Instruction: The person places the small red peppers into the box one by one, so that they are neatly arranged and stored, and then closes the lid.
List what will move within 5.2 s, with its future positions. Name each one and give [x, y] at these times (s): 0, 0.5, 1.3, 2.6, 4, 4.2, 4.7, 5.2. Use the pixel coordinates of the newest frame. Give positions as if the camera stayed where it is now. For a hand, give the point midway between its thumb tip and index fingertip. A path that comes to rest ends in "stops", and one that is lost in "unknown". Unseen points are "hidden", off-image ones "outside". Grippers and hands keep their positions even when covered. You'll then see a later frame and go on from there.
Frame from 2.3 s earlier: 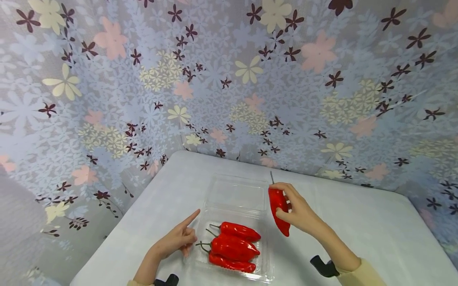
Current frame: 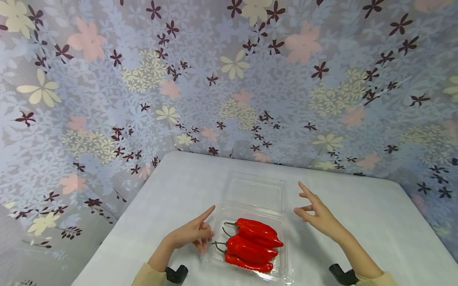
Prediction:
clear plastic box with hinged lid: [253, 226] [253, 226] [251, 226] [252, 223] [253, 223] [253, 223] [253, 233] [252, 240]
left hand: [219, 216] [226, 195] [227, 199] [224, 200] [223, 205] [223, 205] [223, 208] [221, 211]
right hand: [301, 195] [296, 209] [292, 211] [292, 208] [292, 209] [292, 210] [292, 215] [292, 221]

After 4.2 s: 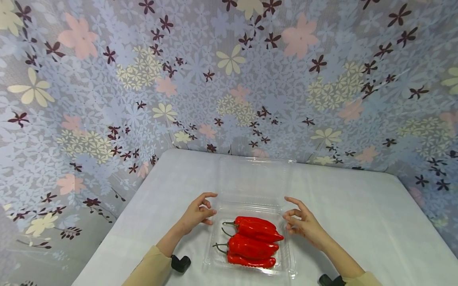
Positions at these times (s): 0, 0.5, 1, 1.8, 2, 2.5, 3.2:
clear plastic box with hinged lid: [253, 220] [252, 230] [252, 237] [252, 238] [252, 238] [252, 240] [255, 234]
left hand: [222, 202] [222, 205] [220, 208] [216, 215] [218, 224] [219, 236] [223, 233]
right hand: [291, 206] [291, 211] [292, 216] [302, 231] [301, 240] [295, 252] [297, 249]

